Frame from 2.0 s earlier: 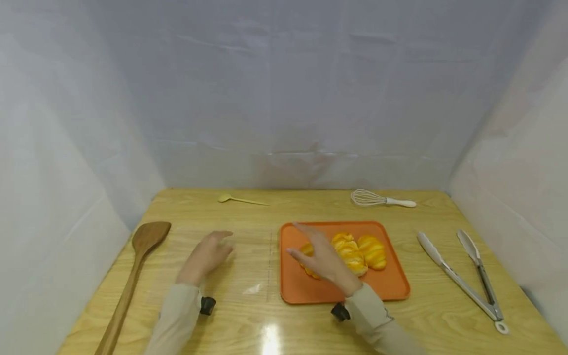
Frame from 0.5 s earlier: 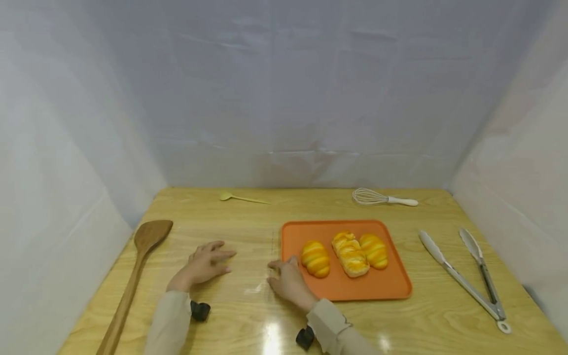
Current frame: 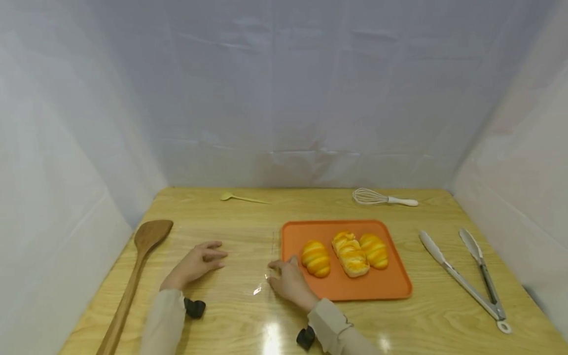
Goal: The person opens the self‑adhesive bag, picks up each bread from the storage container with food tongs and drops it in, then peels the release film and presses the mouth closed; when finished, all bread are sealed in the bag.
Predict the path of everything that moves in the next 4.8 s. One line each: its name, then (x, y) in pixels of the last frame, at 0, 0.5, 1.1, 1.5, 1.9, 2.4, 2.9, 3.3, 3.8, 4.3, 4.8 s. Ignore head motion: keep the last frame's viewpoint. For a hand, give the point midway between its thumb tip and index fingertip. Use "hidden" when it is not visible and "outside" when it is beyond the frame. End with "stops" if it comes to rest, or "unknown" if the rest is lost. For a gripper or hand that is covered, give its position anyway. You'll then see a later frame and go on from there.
clear plastic bag: (224, 262) (223, 262) (224, 258) (224, 258) (225, 257) (225, 257) (225, 255) (226, 253) (226, 251) stops
left hand: (221, 256) (214, 259) (213, 254) (203, 245) (209, 251) (208, 253) (196, 243) (199, 244) stops
right hand: (262, 269) (261, 269) (262, 270) (262, 266) (261, 266) (261, 267) (264, 265) (289, 257) (417, 249) (459, 264) (459, 272)

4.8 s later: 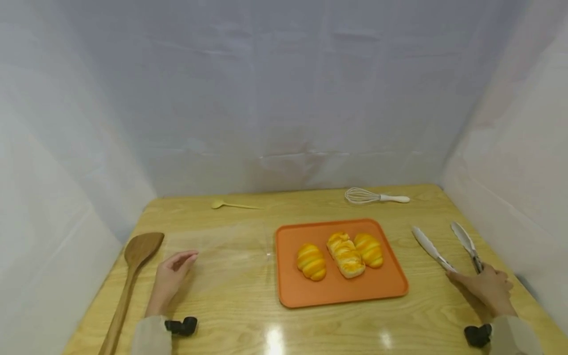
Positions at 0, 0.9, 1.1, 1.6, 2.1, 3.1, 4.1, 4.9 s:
metal tongs with white tips: (466, 268) (440, 274) (427, 280) (413, 287) (411, 286) (388, 265) (299, 255) (279, 261)
small striped croissant: (368, 250) (368, 250) (368, 250) (368, 250) (368, 250) (340, 230) (251, 256) (232, 268)
right hand: (453, 265) (433, 274) (424, 281) (412, 291) (410, 291) (385, 266) (301, 254) (281, 257)

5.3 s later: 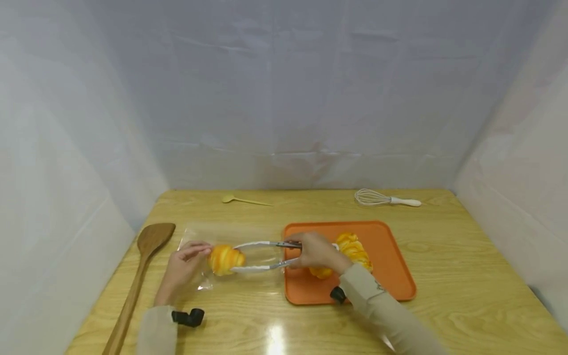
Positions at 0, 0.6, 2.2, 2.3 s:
small striped croissant: hidden (226, 258) (211, 259) (211, 259)

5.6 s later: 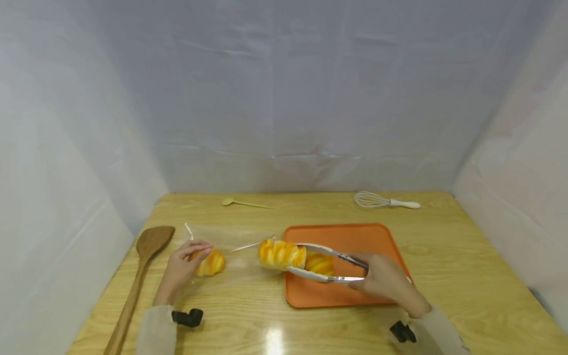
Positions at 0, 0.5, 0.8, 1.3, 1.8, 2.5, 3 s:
metal tongs with white tips: (334, 266) (306, 259) (291, 252) (288, 256) (290, 255) (293, 254) (289, 251)
oblong glazed bread: (283, 254) (256, 256) (240, 247) (237, 256) (243, 251) (250, 246) (244, 245)
right hand: (337, 268) (307, 259) (292, 253) (289, 255) (291, 254) (293, 252) (288, 249)

